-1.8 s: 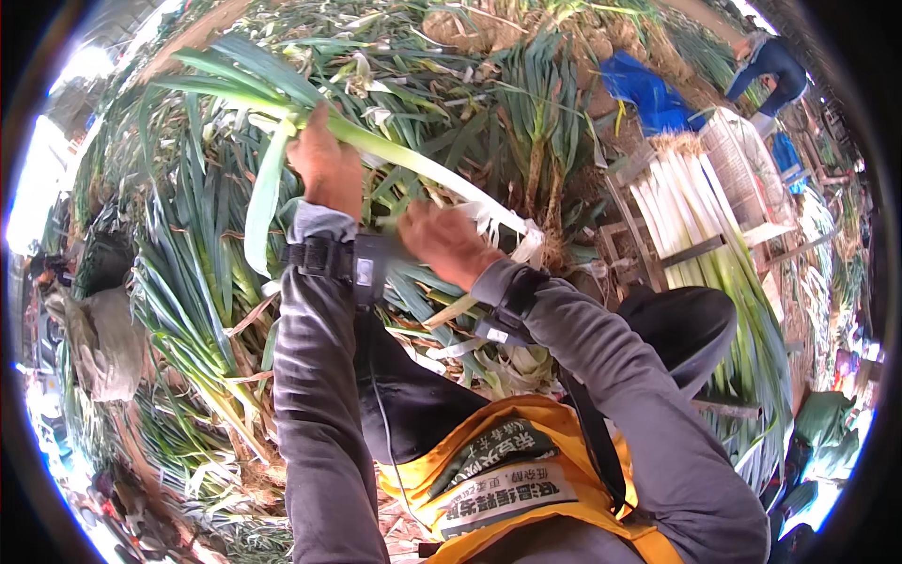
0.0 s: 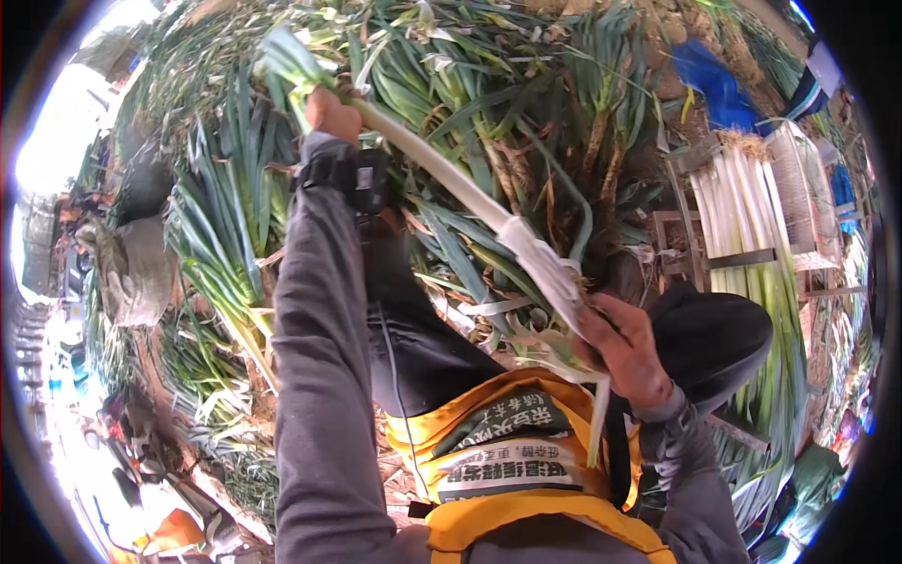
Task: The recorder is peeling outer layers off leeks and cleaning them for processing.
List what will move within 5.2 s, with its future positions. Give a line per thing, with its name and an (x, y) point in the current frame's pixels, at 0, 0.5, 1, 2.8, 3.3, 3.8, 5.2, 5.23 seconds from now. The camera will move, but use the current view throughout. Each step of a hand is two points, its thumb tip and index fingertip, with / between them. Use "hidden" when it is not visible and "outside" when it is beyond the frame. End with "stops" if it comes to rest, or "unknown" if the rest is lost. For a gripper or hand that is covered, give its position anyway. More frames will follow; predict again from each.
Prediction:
long leek with slender white stalk: (402, 138) (411, 95) (397, 105) (516, 104) (601, 80) (660, 122) (814, 329) (813, 327)
left hand: (371, 86)/(380, 85) (351, 81)/(356, 84) (344, 74)/(317, 79) (460, 81)/(450, 60) (515, 59)/(550, 68) (569, 100)/(583, 83) (566, 259)/(555, 247) (572, 252)/(562, 243)
right hand: (601, 309)/(594, 310) (618, 236)/(621, 208) (558, 222)/(554, 202) (581, 251)/(587, 229) (665, 90)/(656, 93) (661, 97)/(636, 101) (813, 355)/(818, 350) (812, 351)/(817, 346)

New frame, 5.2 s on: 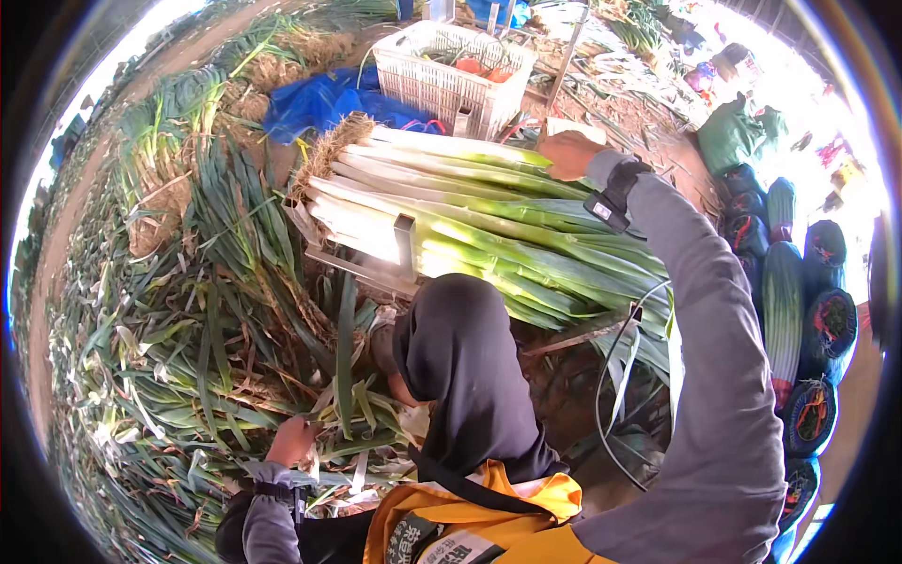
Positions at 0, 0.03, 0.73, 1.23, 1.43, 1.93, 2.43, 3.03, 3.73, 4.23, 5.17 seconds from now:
long leek with slender white stalk: (521, 157) (519, 158) (482, 160) hidden hidden hidden hidden hidden hidden hidden hidden
thick leek with broad green leaves: (261, 275) (261, 275) (261, 275) (261, 275) (261, 275) (261, 275) (261, 264) (222, 294) (164, 402) (136, 397) (148, 460)
left hand: (322, 430)/(313, 427) (318, 424)/(311, 421) (339, 404)/(341, 386) (177, 411)/(187, 401) (156, 443)/(160, 424) (150, 490)/(155, 469) (163, 476)/(176, 463) (187, 390)/(202, 383) (132, 399)/(142, 374) (134, 407)/(144, 385) (130, 478)/(115, 455)
right hand: (550, 168)/(549, 157) (544, 168)/(544, 156) (527, 160)/(523, 151) (202, 276)/(232, 259) (207, 337)/(219, 322) (254, 371)/(252, 357) (284, 312)/(293, 303) (234, 376)/(243, 382) (273, 464)/(244, 435) (172, 411)/(169, 387) (341, 411)/(327, 396)

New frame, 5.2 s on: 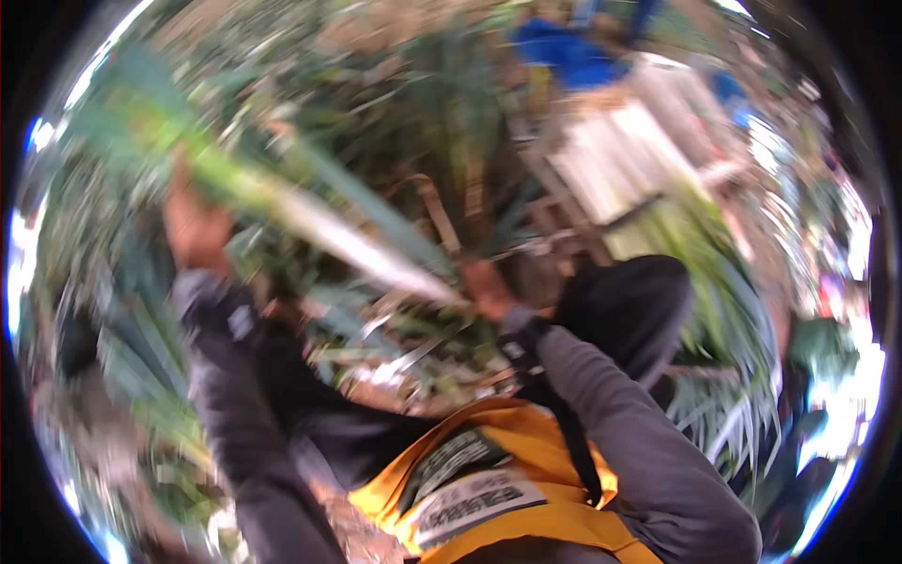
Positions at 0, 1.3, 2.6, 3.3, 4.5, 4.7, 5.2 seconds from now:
thick leek with broad green leaves: (233, 180) (207, 179) (263, 180) (205, 200) (205, 195) (204, 199) (214, 174)
left hand: (195, 178)/(197, 147) (167, 149)/(171, 136) (246, 133)/(248, 127) (186, 156)/(191, 144) (173, 145)/(185, 130) (155, 151)/(172, 133) (184, 129)/(190, 117)
right hand: (454, 289)/(452, 268) (454, 318)/(465, 304) (386, 171)/(375, 176) (393, 224)/(387, 215) (444, 295)/(442, 282) (447, 306)/(447, 295) (300, 219)/(306, 192)

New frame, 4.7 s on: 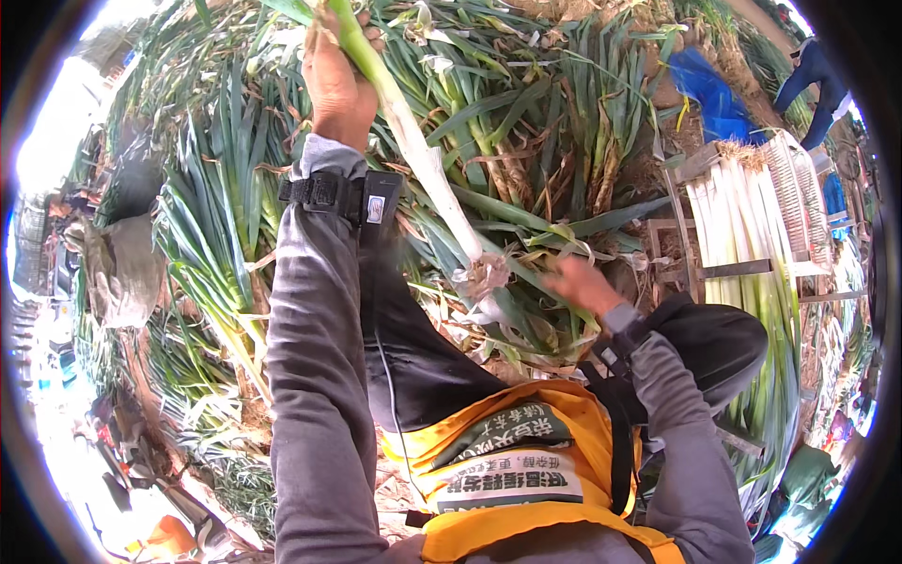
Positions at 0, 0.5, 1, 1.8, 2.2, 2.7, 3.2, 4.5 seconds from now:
thick leek with broad green leaves: (378, 78) (426, 55) (433, 47) (393, 93) (374, 99) (383, 119) (378, 100) (504, 140)
left hand: (328, 13)/(347, 6) (376, 3)/outside (409, 10)/outside (331, 24)/(341, 22) (340, 72)/(339, 63) (334, 76)/(355, 82) (314, 58)/(332, 66) (501, 44)/(497, 23)
right hand: (548, 281)/(550, 272) (470, 141)/(484, 118) (500, 180)/(501, 171) (517, 289)/(522, 260) (540, 247)/(534, 227) (546, 289)/(546, 302) (724, 292)/(726, 268) (508, 115)/(517, 106)

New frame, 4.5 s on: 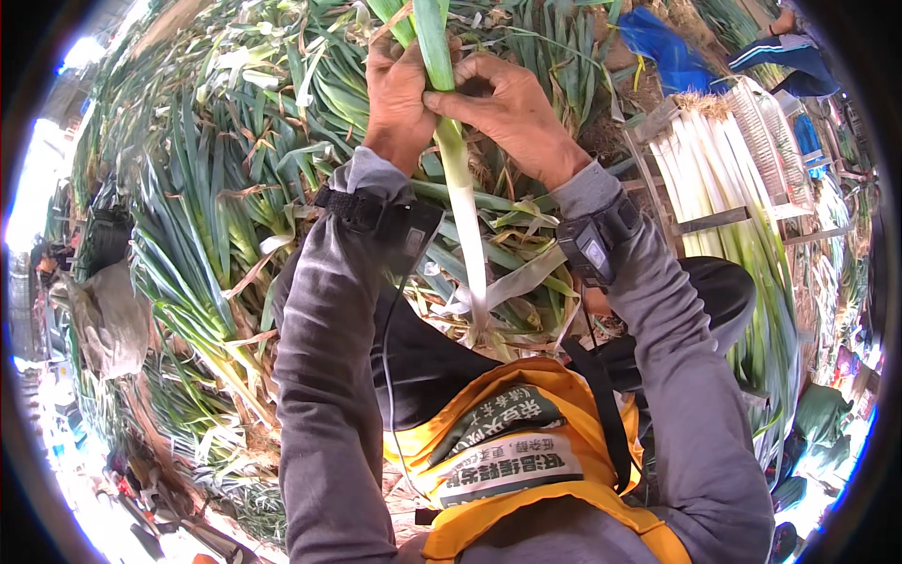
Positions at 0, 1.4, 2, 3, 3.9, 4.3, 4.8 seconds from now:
thick leek with broad green leaves: (447, 127) (285, 118) (386, 60) hidden (768, 235) hidden hidden
left hand: (430, 32)/(424, 11) (209, 97)/(214, 92) (319, 47)/(351, 27) (355, 70)/(358, 70) (480, 263)/(481, 253) (487, 296)/(496, 270) (522, 112)/(516, 94)
right hand: (445, 101)/(454, 91) (415, 216)/(407, 209) (497, 74)/(474, 85) unknown

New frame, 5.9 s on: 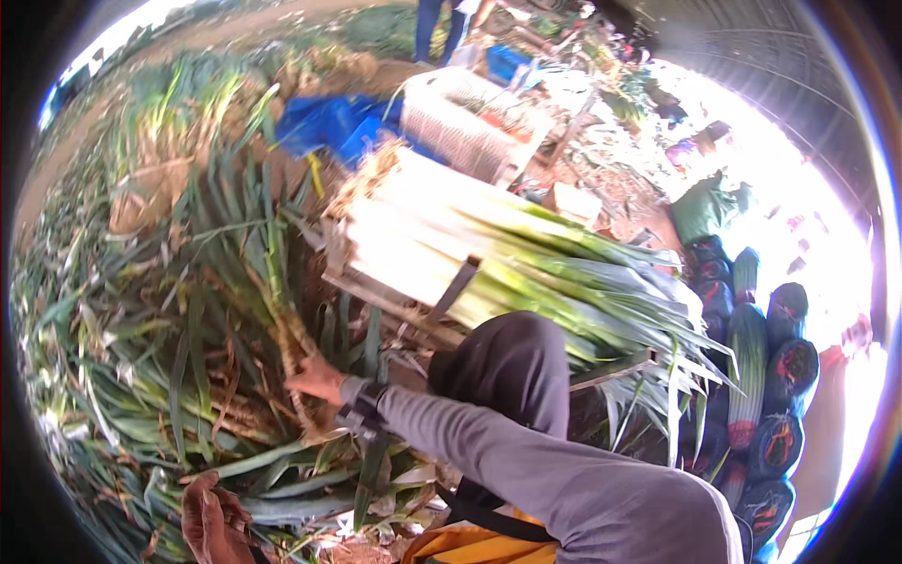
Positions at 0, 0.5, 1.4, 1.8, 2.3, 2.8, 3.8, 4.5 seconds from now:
leek with curved root end: (282, 321) (200, 359) (141, 513) (138, 538) (131, 547) (137, 543) hidden (157, 552)
left hand: (201, 505)/(212, 490) (143, 468)/(147, 446) (98, 473)/(88, 451) (80, 485)/(71, 466) unknown
right hand: (283, 391)/(292, 386) (204, 461)/(210, 445) (244, 525)/(230, 497) (209, 511)/(210, 503) (340, 481)/(334, 471) (121, 506)/(117, 486) (264, 472)/(257, 449) (161, 530)/(151, 503)

